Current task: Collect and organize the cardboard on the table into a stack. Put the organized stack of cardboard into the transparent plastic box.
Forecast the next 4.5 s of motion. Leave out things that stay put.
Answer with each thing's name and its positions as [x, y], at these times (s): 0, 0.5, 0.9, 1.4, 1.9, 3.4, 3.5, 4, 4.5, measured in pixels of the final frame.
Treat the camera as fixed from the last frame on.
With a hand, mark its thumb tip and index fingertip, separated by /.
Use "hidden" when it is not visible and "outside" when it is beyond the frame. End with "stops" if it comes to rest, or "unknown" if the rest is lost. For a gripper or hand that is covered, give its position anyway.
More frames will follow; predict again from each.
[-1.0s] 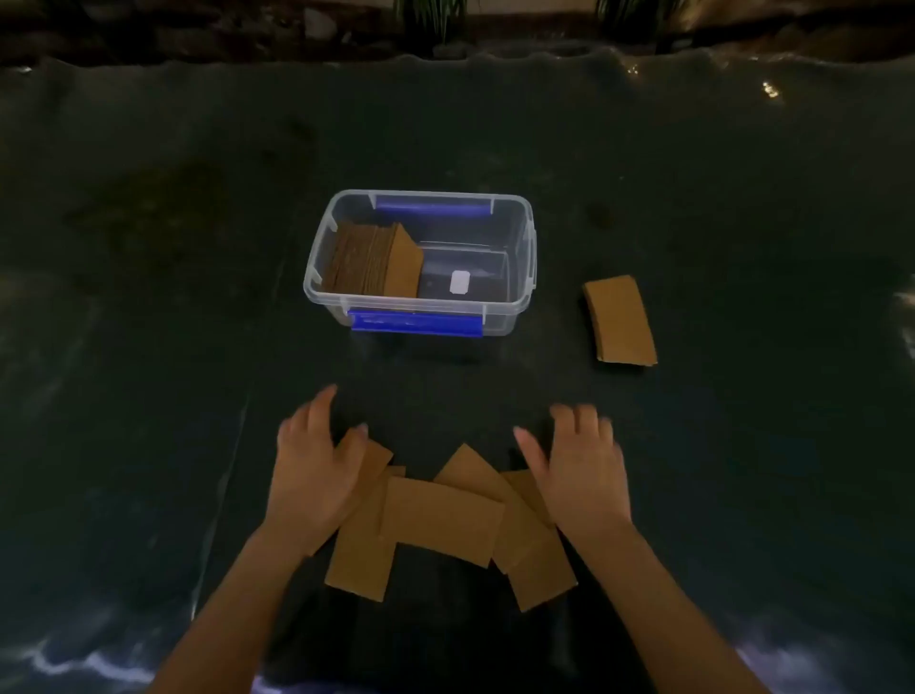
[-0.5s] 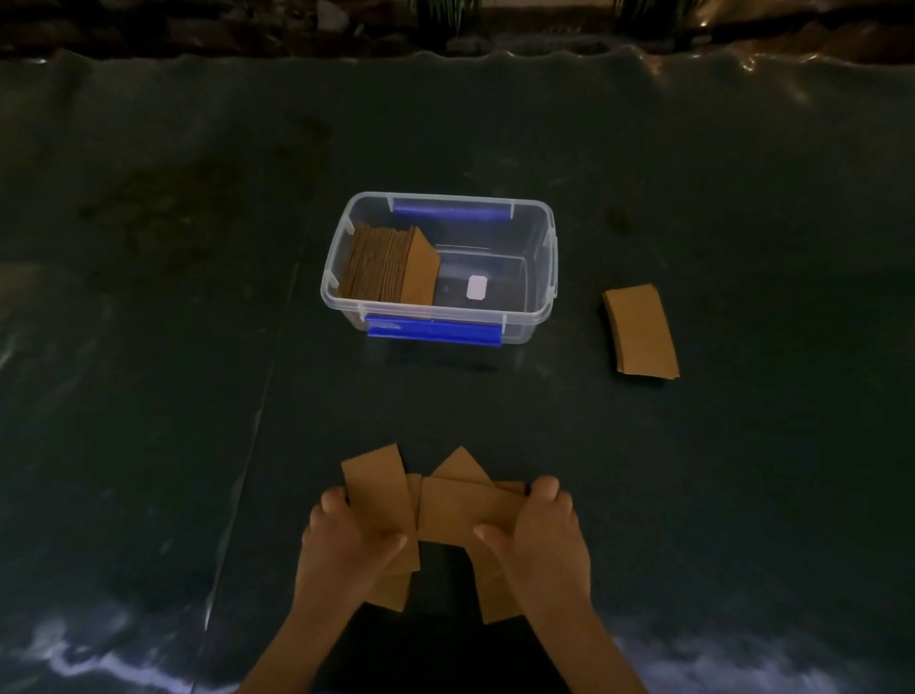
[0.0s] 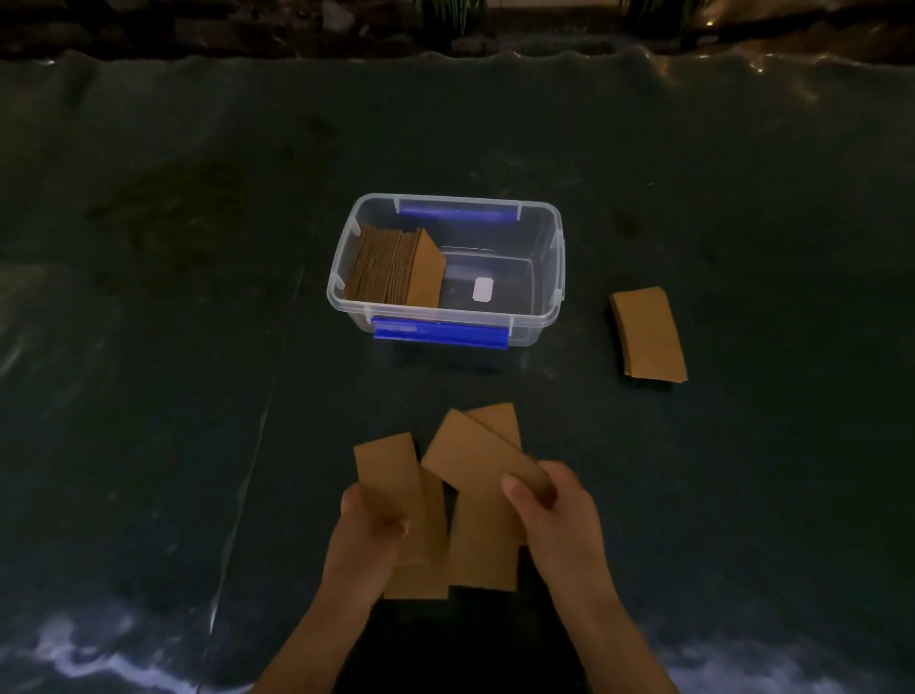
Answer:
loose brown cardboard pieces: [450, 494] [455, 427] [608, 370] [654, 314] [659, 326] hidden hidden hidden hidden
stack of brown cardboard: [648, 335] [648, 335] [648, 335] [648, 335] [647, 332] [519, 415] [518, 417] [522, 417] [522, 430]
left hand: [402, 512]/[375, 483] [464, 445]/[465, 429] [623, 370]/[601, 339] [657, 324]/[618, 298] [662, 332]/[607, 301] [507, 453]/[482, 385] [505, 452]/[469, 382] [509, 457]/[471, 399] [504, 467]/[470, 405]
right hand: [506, 473]/[517, 468] [471, 468]/[510, 422] [633, 342]/[640, 315] [666, 296]/[671, 291] [652, 320]/[619, 277] [546, 430]/[549, 374] [545, 436]/[557, 366] [548, 439]/[567, 366] [544, 449]/[556, 376]

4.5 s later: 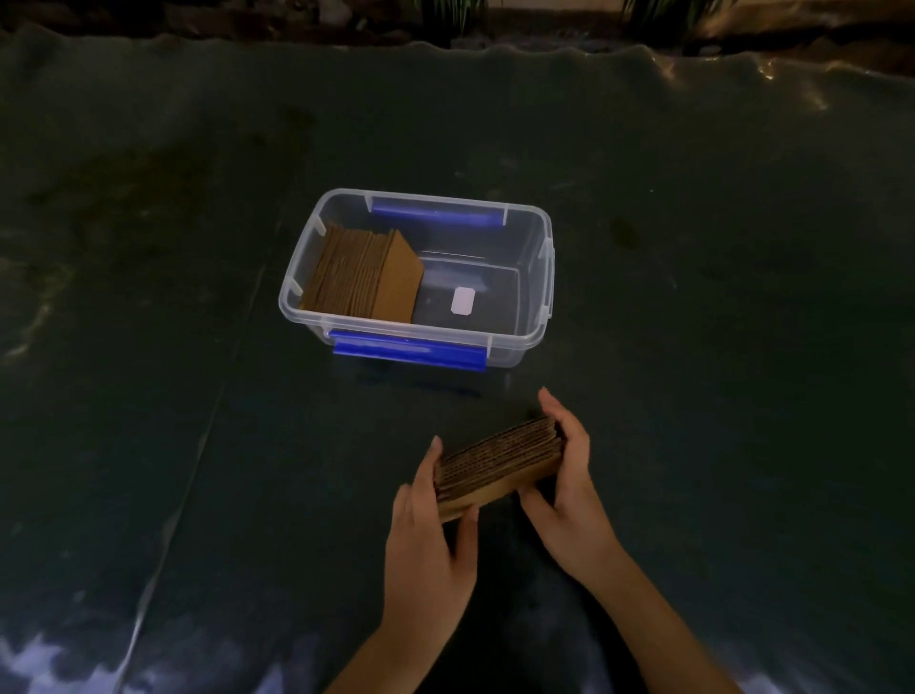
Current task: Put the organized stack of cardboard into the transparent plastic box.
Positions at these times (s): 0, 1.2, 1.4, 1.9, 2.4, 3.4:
stack of brown cardboard: [496, 465] [497, 453] [506, 450] [489, 173] [495, 261] [514, 291]
left hand: [473, 509]/[437, 435] [474, 488]/[460, 410] [495, 490]/[474, 421] [493, 254]/[471, 219] [513, 317]/[482, 289] [528, 335]/[506, 303]
right hand: [521, 487]/[538, 405] [542, 461]/[531, 409] [538, 451]/[527, 406] [524, 203]/[508, 181] [501, 267]/[499, 264] [508, 269]/[509, 269]

